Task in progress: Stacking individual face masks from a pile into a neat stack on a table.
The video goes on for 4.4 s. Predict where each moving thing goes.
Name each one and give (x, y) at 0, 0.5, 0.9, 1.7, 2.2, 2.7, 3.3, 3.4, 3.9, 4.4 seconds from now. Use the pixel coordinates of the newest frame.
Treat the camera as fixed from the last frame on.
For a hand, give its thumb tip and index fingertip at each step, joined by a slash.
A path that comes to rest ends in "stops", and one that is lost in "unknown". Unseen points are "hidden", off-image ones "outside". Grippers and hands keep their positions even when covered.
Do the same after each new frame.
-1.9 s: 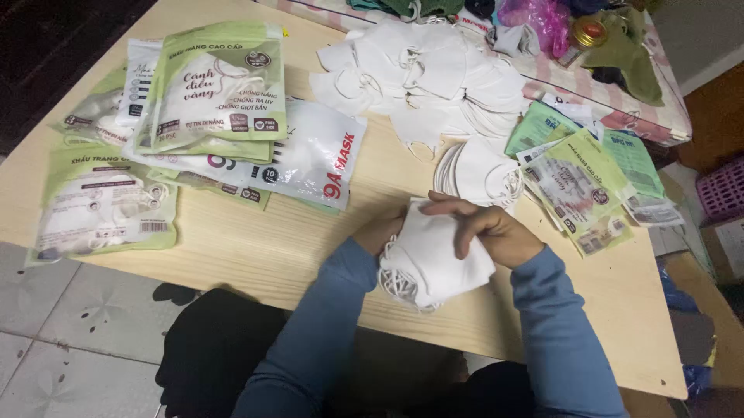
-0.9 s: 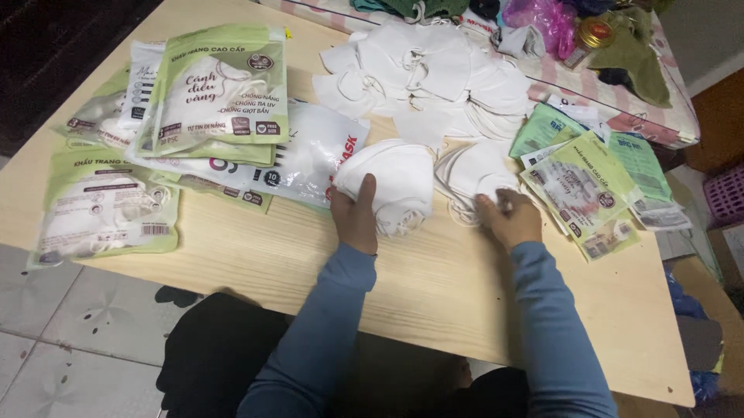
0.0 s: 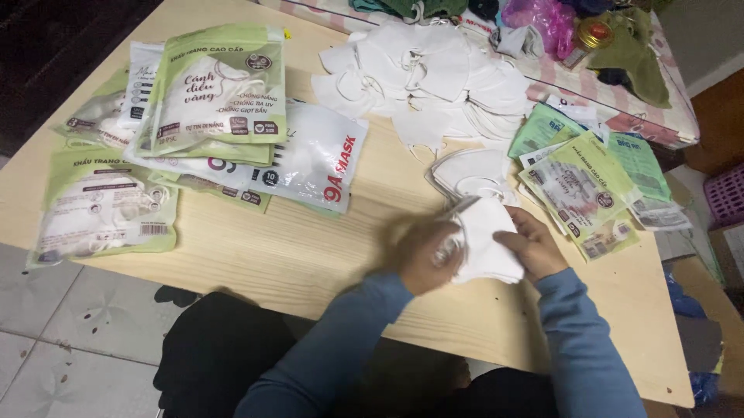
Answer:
stack of white face masks: (479, 242) (499, 279) (500, 289) stops
gathered white face masks: hidden hidden hidden (428, 210) (423, 215) (446, 235) (458, 261) (458, 261) (432, 222) (443, 223)
left hand: (463, 248)/(462, 228) (429, 215)/(431, 209) (435, 220)/(436, 218) (402, 192)/(404, 184) (406, 200)/(411, 193) (433, 223)/(442, 219) (455, 234)/(465, 223) (455, 226)/(466, 220) (412, 204)/(419, 192) (425, 214)/(434, 200)
right hand: (494, 235)/(493, 211) (487, 256)/(478, 228) (484, 254)/(478, 237) (479, 257)/(486, 229) (473, 265)/(479, 233) (478, 255)/(483, 244) (463, 246)/(467, 238) (464, 246)/(468, 237) (475, 259)/(476, 233) (486, 248)/(491, 239)

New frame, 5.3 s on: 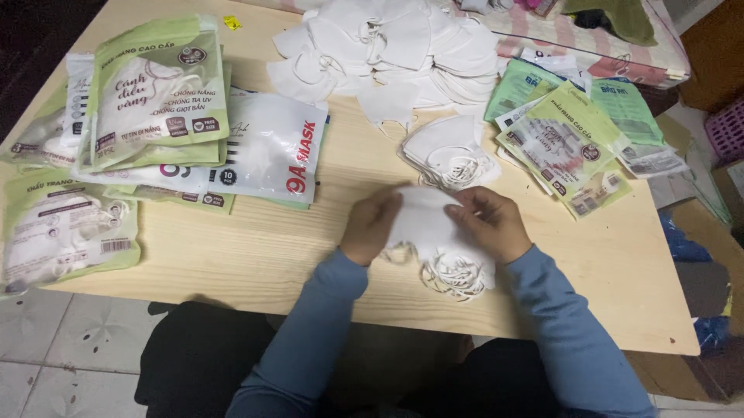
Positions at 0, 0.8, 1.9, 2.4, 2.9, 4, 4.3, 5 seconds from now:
gathered white face masks: (413, 221) (395, 206) (407, 215) (392, 207) (401, 211) (410, 237) (418, 240) (403, 210)
left hand: (404, 192)/(408, 191) (361, 180)/(365, 171) (383, 189)/(385, 183) (370, 182)/(372, 170) (385, 193)/(392, 177) (410, 207)/(426, 195) (411, 208)/(429, 202) (380, 186)/(382, 172)
right hand: (448, 209)/(453, 200) (459, 227)/(466, 212) (457, 202)/(460, 195) (454, 232)/(455, 203) (453, 232)/(455, 214) (438, 236)/(440, 232) (435, 230)/(437, 228) (453, 232)/(455, 205)

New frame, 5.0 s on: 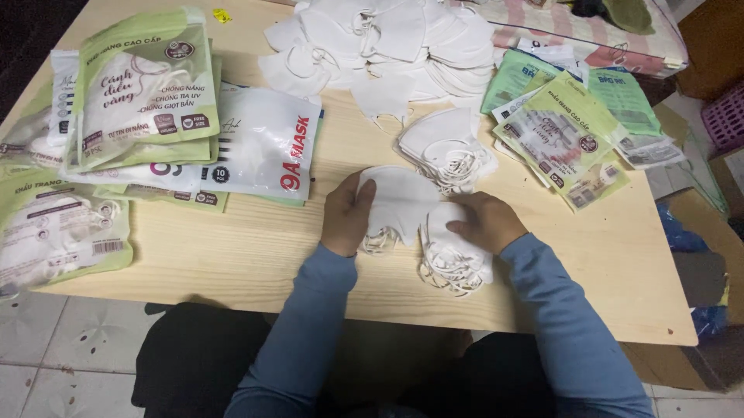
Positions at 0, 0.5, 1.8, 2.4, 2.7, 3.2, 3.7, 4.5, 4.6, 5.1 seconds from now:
gathered white face masks: (398, 204) (397, 203) (403, 210) (398, 201) (413, 230) (417, 232) (397, 201) (410, 223) (407, 226) (416, 235)
white face mask: hidden hidden hidden hidden hidden hidden hidden (445, 251) (436, 247) (425, 242)
left hand: (373, 181)/(375, 167) (378, 186)/(384, 169) (384, 183)/(388, 171) (380, 189)/(384, 168) (402, 197)/(417, 181) (419, 212)/(426, 189) (367, 180)/(369, 162) (401, 202)/(410, 184) (405, 201)/(419, 182) (410, 214)/(422, 188)
right hand: (449, 226)/(451, 198) (457, 215)/(451, 202) (444, 207)/(451, 192) (459, 213)/(458, 200) (442, 214)/(445, 206) (433, 209)/(438, 200) (447, 225)/(448, 197) (438, 235)/(444, 218) (435, 231)/(442, 215) (426, 221)/(436, 207)

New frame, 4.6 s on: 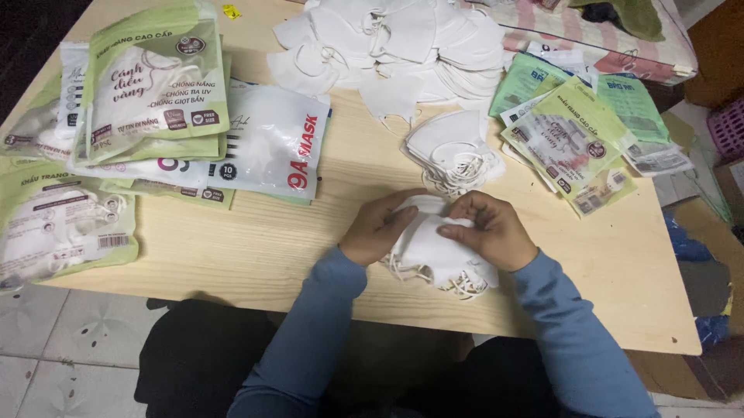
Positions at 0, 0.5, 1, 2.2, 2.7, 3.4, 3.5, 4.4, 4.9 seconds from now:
gathered white face masks: (414, 226) (422, 236) (407, 204) (423, 217) (409, 199) (412, 204) (412, 204) (426, 227) (397, 195)
left hand: (412, 201)/(427, 182) (417, 214)/(430, 188) (381, 192)/(400, 179) (419, 199)/(421, 192) (391, 186)/(395, 178) (398, 190)/(400, 189) (398, 189)/(401, 189) (417, 209)/(424, 205) (366, 179)/(371, 179)
right hand: (441, 232)/(448, 216) (432, 222)/(443, 208) (455, 233)/(456, 202) (439, 211)/(449, 197) (450, 234)/(448, 206) (451, 237)/(449, 219) (449, 238)/(450, 224) (440, 213)/(446, 204) (446, 233)/(445, 208)

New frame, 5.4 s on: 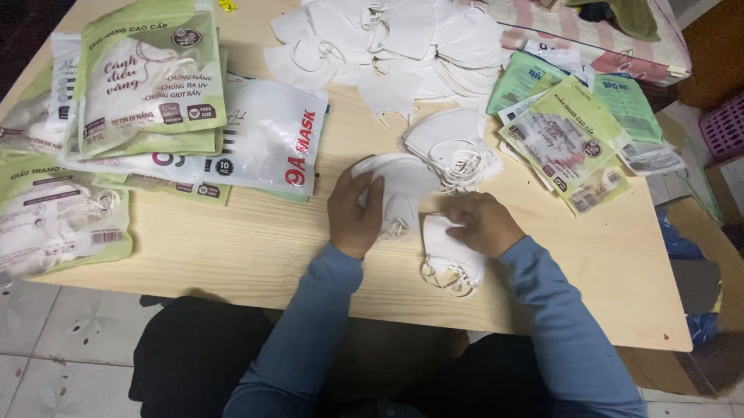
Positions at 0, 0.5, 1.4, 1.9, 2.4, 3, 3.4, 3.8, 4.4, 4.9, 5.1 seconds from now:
gathered white face masks: (399, 192) (420, 225) (399, 195) (405, 200) (413, 202) (410, 206) (397, 193) (404, 200) (396, 203) (368, 203) (383, 207)
white face mask: hidden hidden hidden hidden (451, 249) (426, 208) hidden hidden hidden hidden hidden
left hand: (383, 174)/(379, 176) (412, 204)/(418, 200) (372, 178)/(368, 169) (380, 189)/(387, 167) (393, 204)/(408, 188) (394, 183)/(394, 183) (379, 182)/(379, 176) (380, 181)/(380, 176) (375, 178)/(374, 180) (376, 175)/(368, 172) (388, 174)/(379, 174)
right hand: (446, 231)/(449, 215) (439, 223)/(447, 210) (444, 238)/(450, 202) (447, 232)/(454, 210) (454, 232)/(460, 221) (448, 209)/(456, 199) (449, 234)/(454, 209) (453, 230)/(461, 216) (432, 216)/(434, 209) (435, 225)/(437, 215) (437, 227)/(438, 214)

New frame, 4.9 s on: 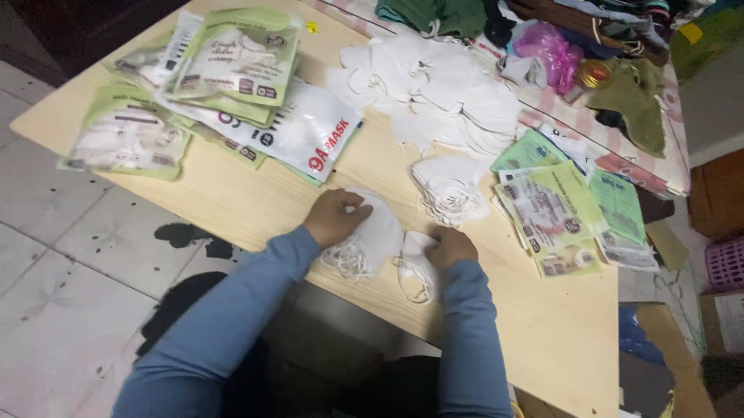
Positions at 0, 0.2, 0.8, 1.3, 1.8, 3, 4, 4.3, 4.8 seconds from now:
gathered white face masks: (364, 235) (379, 236) (379, 239) (387, 242) (385, 230) (384, 221) (371, 226) (371, 227) (387, 233)
white face mask: hidden hidden (418, 248) (403, 245) hidden hidden hidden hidden hidden
white face mask: hidden hidden hidden (442, 262) (442, 262) (458, 236) (398, 233) (401, 221) (398, 230)
left hand: (370, 209)/(364, 204) (383, 207)/(375, 203) (381, 214)/(388, 220) (383, 222)/(387, 218) (370, 205)/(371, 207) (361, 194)/(375, 189) (383, 211)/(393, 217) (372, 199)/(384, 206) (380, 208)/(392, 213)
right hand: (430, 249)/(432, 238) (432, 250)/(434, 236) (422, 231)/(424, 227) (408, 229)/(412, 224) (439, 237)/(445, 217) (481, 210)/(487, 203) (415, 216)/(421, 210) (436, 205)/(442, 199) (421, 209)/(427, 204)

